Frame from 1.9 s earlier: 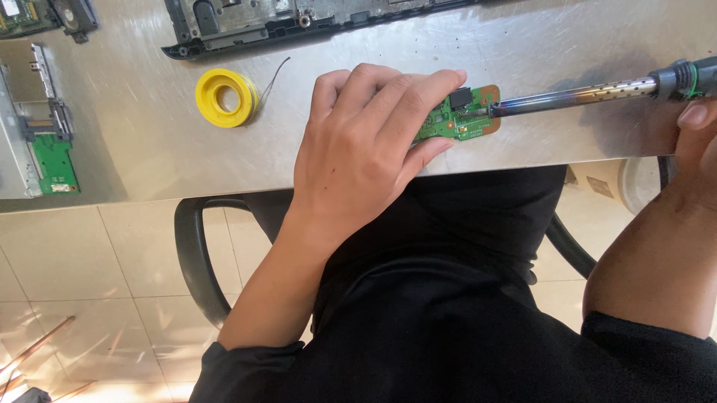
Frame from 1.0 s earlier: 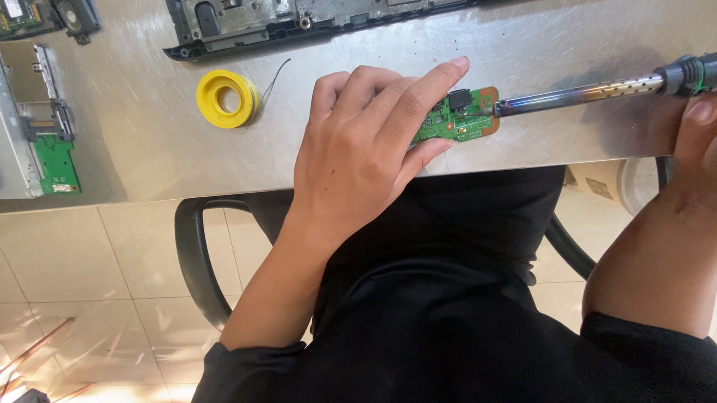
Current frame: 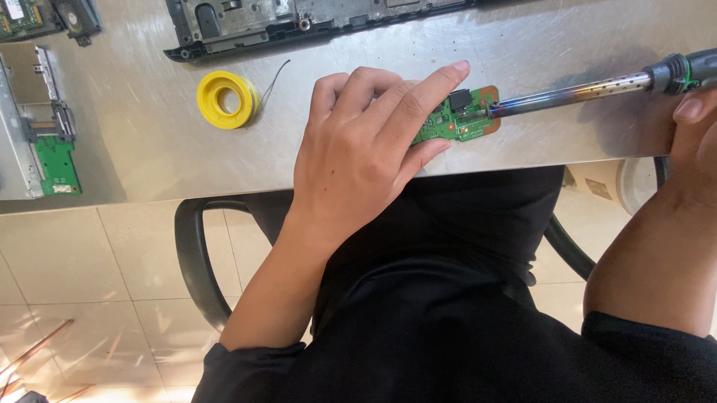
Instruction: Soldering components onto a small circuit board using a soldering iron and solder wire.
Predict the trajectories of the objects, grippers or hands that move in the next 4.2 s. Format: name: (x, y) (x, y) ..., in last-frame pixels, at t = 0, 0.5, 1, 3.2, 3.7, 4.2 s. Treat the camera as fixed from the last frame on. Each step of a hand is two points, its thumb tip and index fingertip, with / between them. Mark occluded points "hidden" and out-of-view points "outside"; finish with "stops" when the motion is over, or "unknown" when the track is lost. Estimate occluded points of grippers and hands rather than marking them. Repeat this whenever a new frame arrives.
soldering iron with black and green handle: (634, 82) (633, 80) (638, 77) hidden hidden (628, 96)
small green circuit board with ports: (439, 120) (438, 120) (433, 124) (427, 103) stops
left hand: (450, 137)/(457, 62) (450, 136)/(456, 63) (446, 139)/(449, 65) (424, 109)/(436, 51) stops
right hand: (690, 97)/(682, 113) (708, 100)/(687, 112) outside/(696, 101) unknown

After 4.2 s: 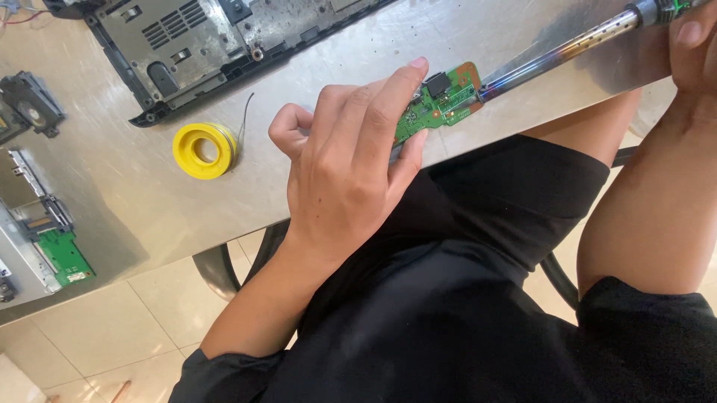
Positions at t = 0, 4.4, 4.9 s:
soldering iron with black and green handle: (623, 22) hidden outside
left hand: (413, 117)/(414, 62) (427, 118)/(422, 62) (429, 139)/(406, 86)

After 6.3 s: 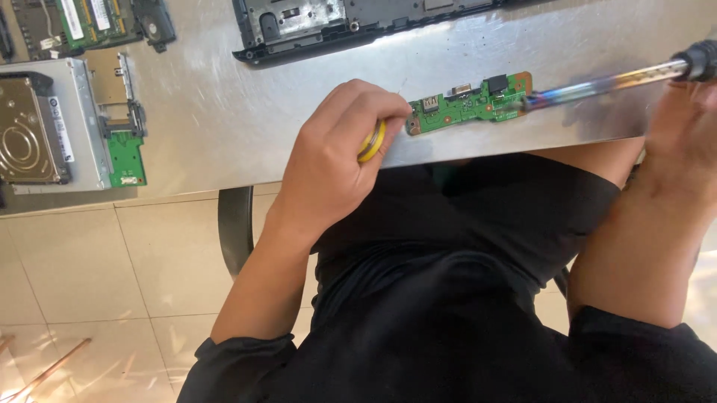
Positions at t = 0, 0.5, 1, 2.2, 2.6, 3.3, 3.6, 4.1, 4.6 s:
soldering iron with black and green handle: (667, 71) (639, 93) (634, 94) (623, 88) (624, 85) (625, 84) (622, 83) (629, 74) (680, 53)
yellow spool of solder wire: (369, 140) (427, 136) (436, 121) (433, 115) (433, 114) (430, 113) (430, 111) (434, 112) (463, 102)
left hand: (404, 127)/(404, 110) (467, 116)/(467, 113) (483, 97)/(480, 99) (482, 97)/(484, 94) (481, 95)/(482, 94) (471, 95)/(476, 93) (465, 94)/(472, 94) (464, 97)/(473, 95) (484, 88)/(490, 93)
right hand: outside/(712, 82) outside outside/(696, 140) outside/(712, 41) outside/(715, 39) outside/(715, 38) outside/(715, 38) outside outside

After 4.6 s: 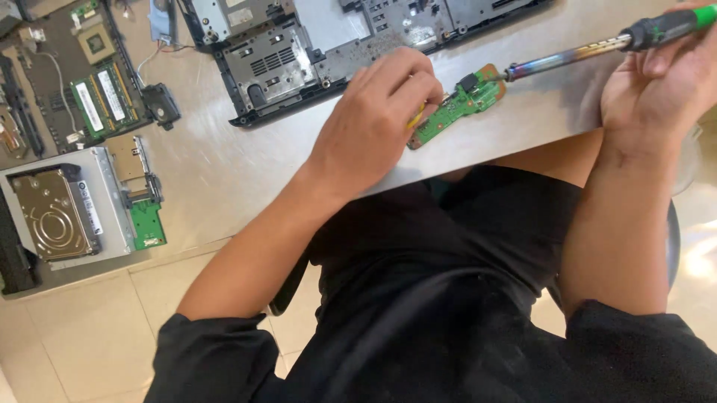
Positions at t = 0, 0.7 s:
soldering iron with black and green handle: (616, 43) outside
yellow spool of solder wire: (414, 115) (379, 76)
left hand: (426, 102)/(428, 105) (407, 69)/(402, 73)
right hand: outside/(689, 22) outside

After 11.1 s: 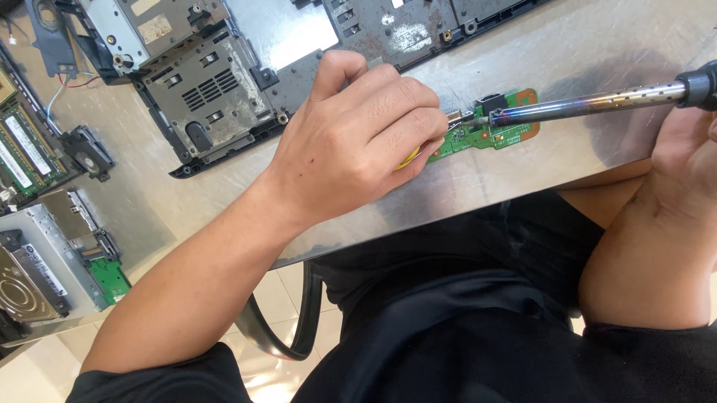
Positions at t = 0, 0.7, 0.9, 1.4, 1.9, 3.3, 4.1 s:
soldering iron with black and green handle: (661, 94) (653, 94) (653, 96) (655, 95) (654, 96) (646, 93) (644, 95)
right hand: outside (716, 106)/outside outside (716, 106)/outside outside (707, 114)/outside (704, 114)/outside

